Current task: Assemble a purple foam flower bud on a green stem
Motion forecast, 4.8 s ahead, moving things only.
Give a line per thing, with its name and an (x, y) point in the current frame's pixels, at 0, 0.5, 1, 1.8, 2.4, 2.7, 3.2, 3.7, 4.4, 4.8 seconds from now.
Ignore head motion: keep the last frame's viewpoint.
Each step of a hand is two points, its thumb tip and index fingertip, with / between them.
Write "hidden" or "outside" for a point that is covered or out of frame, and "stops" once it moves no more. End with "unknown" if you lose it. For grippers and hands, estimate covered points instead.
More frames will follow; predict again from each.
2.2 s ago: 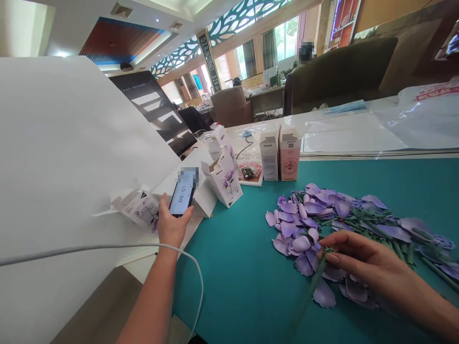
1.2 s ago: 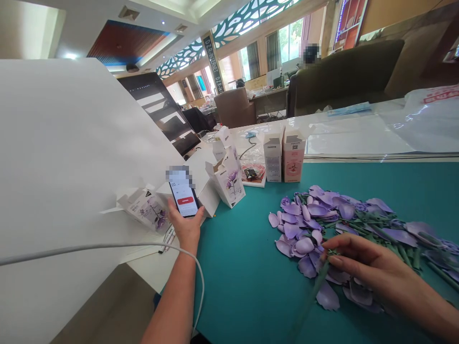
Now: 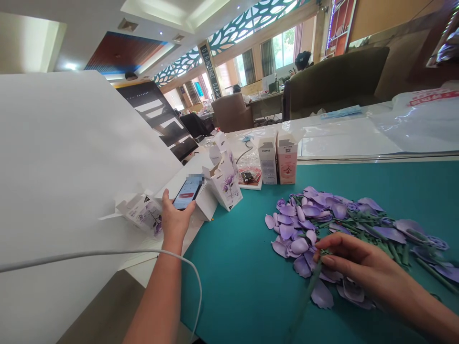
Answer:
long green flower stem: (308, 291) (309, 290) (310, 273) (315, 246) (326, 226) (326, 230) (307, 225) (307, 226) (311, 228) (273, 244)
left hand: (194, 201)/(166, 189) (167, 203)/(150, 198) unknown
right hand: (319, 255)/(315, 253) (321, 252)/(315, 250) (322, 246)/(321, 241) (330, 227)/(323, 219) (333, 229)/(336, 226) (334, 231)/(334, 229) (409, 203)/(394, 203) (413, 241)/(397, 241) (406, 247)/(398, 241) (388, 240)/(387, 236)

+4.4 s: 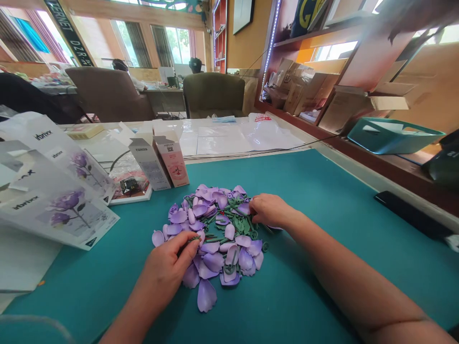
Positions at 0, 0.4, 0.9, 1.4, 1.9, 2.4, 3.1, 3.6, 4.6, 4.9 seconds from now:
long green flower stem: (192, 241) (144, 290) (147, 290) (148, 290) (147, 291) (147, 292) (150, 289) (151, 288) (144, 292) (148, 290)
small green connector piece: hidden (239, 204) (211, 233) (209, 237) (210, 238) (209, 238) (208, 232) (209, 234) (208, 246) (208, 250)
left hand: (201, 240)/(202, 246) (203, 242)/(206, 245) (202, 243)/(207, 248) (202, 245)/(208, 247) (202, 246)/(207, 250) (201, 247)/(205, 255) (198, 246)/(205, 252) (201, 250)/(206, 243) (205, 247)/(208, 258) (207, 251)/(211, 260)
right hand: (257, 220)/(254, 217) (247, 222)/(246, 219) (211, 239)/(218, 230) (208, 242)/(215, 235) (210, 243)/(215, 235) (210, 244)/(214, 237) (212, 233)/(216, 228) (210, 235)/(215, 230) (208, 250)/(208, 250) (210, 252)/(211, 254)

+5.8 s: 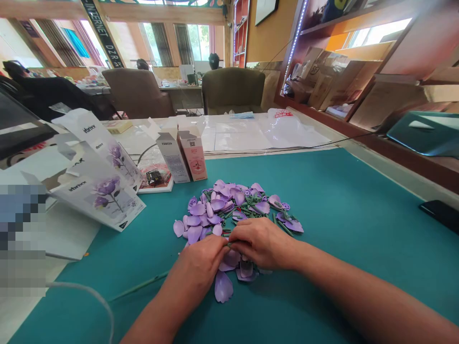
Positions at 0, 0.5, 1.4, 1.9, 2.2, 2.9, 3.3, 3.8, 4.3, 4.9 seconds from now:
long green flower stem: (166, 274) (158, 270) (148, 279) (148, 281) (149, 281) (162, 272) (169, 266) (168, 268) (158, 277) (139, 292)
left hand: (224, 245)/(228, 255) (214, 239)/(218, 249) (209, 234)/(207, 250) (208, 235)/(205, 252) (209, 235)/(205, 252) (217, 239)/(217, 253) (221, 241)/(220, 253) (221, 241)/(223, 252) (189, 244)/(204, 249) (154, 252)/(179, 245)
right hand: (231, 245)/(233, 247) (245, 224)/(243, 229) (241, 216)/(238, 220) (224, 212)/(223, 218) (228, 216)/(225, 216) (234, 233)/(226, 234) (229, 235)/(223, 239) (227, 238)/(221, 242) (176, 247)/(174, 256) (135, 249)/(135, 270)

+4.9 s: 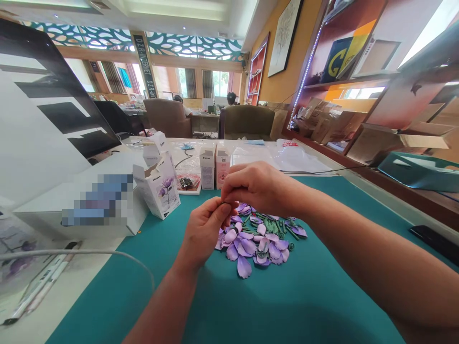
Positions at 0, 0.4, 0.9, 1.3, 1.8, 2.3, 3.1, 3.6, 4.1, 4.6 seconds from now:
long green flower stem: (211, 232) (209, 231) (199, 229) (193, 201) (197, 201) (193, 201) (201, 204) (205, 204) (211, 220) (239, 209)
left hand: (232, 201)/(236, 206) (219, 197)/(223, 202) (207, 193)/(211, 203) (201, 195)/(207, 207) (205, 198)/(207, 206) (199, 198)/(204, 212) (208, 202)/(213, 208) (213, 204)/(217, 206) (219, 200)/(224, 198) (241, 211)/(244, 211)
right hand: (227, 196)/(226, 205) (217, 187)/(215, 188) (205, 185)/(203, 187) (200, 191)/(198, 195) (201, 188)/(195, 191) (201, 193)/(194, 195) (206, 194)/(201, 192) (209, 196)/(206, 199) (246, 205)/(242, 209) (252, 225)/(250, 230)

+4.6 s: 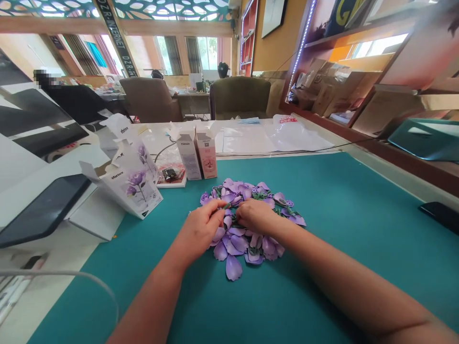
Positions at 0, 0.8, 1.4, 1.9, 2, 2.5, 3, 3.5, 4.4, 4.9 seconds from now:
long green flower stem: (223, 206) (181, 245) (181, 243) (181, 248) (181, 249) (181, 248) (181, 248) (181, 249) (220, 223) hidden
left hand: (225, 210)/(231, 208) (222, 217)/(229, 219) (223, 214)/(228, 217) (222, 215)/(227, 218) (221, 215)/(227, 219) (222, 213)/(226, 219) (222, 214)/(226, 220) (221, 214)/(226, 222) (223, 222)/(231, 211) (222, 219)/(230, 214)
right hand: (243, 219)/(241, 224) (235, 211)/(230, 206) (226, 205)/(231, 207) (225, 204)/(231, 208) (225, 205)/(231, 208) (225, 204)/(231, 208) (225, 205)/(232, 209) (224, 206)/(231, 210) (242, 186)/(244, 193) (264, 183)/(256, 182)

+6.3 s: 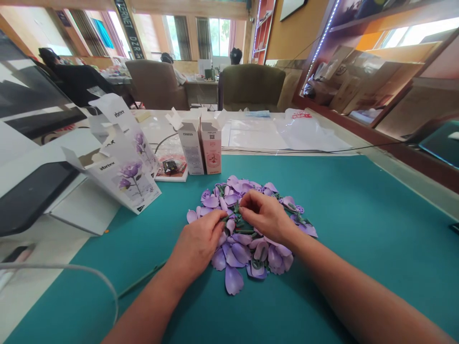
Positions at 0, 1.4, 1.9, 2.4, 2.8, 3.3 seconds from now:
long green flower stem: (171, 260) (176, 256) (225, 212) (175, 256) stops
left hand: (222, 222)/(230, 219) (222, 220)/(229, 216) (222, 217)/(223, 212) stops
right hand: (241, 211)/(243, 212) (238, 216)/(237, 217) (262, 185)/(257, 188) (253, 218)/(249, 212) (262, 207)/(256, 207) (276, 215)/(266, 217)

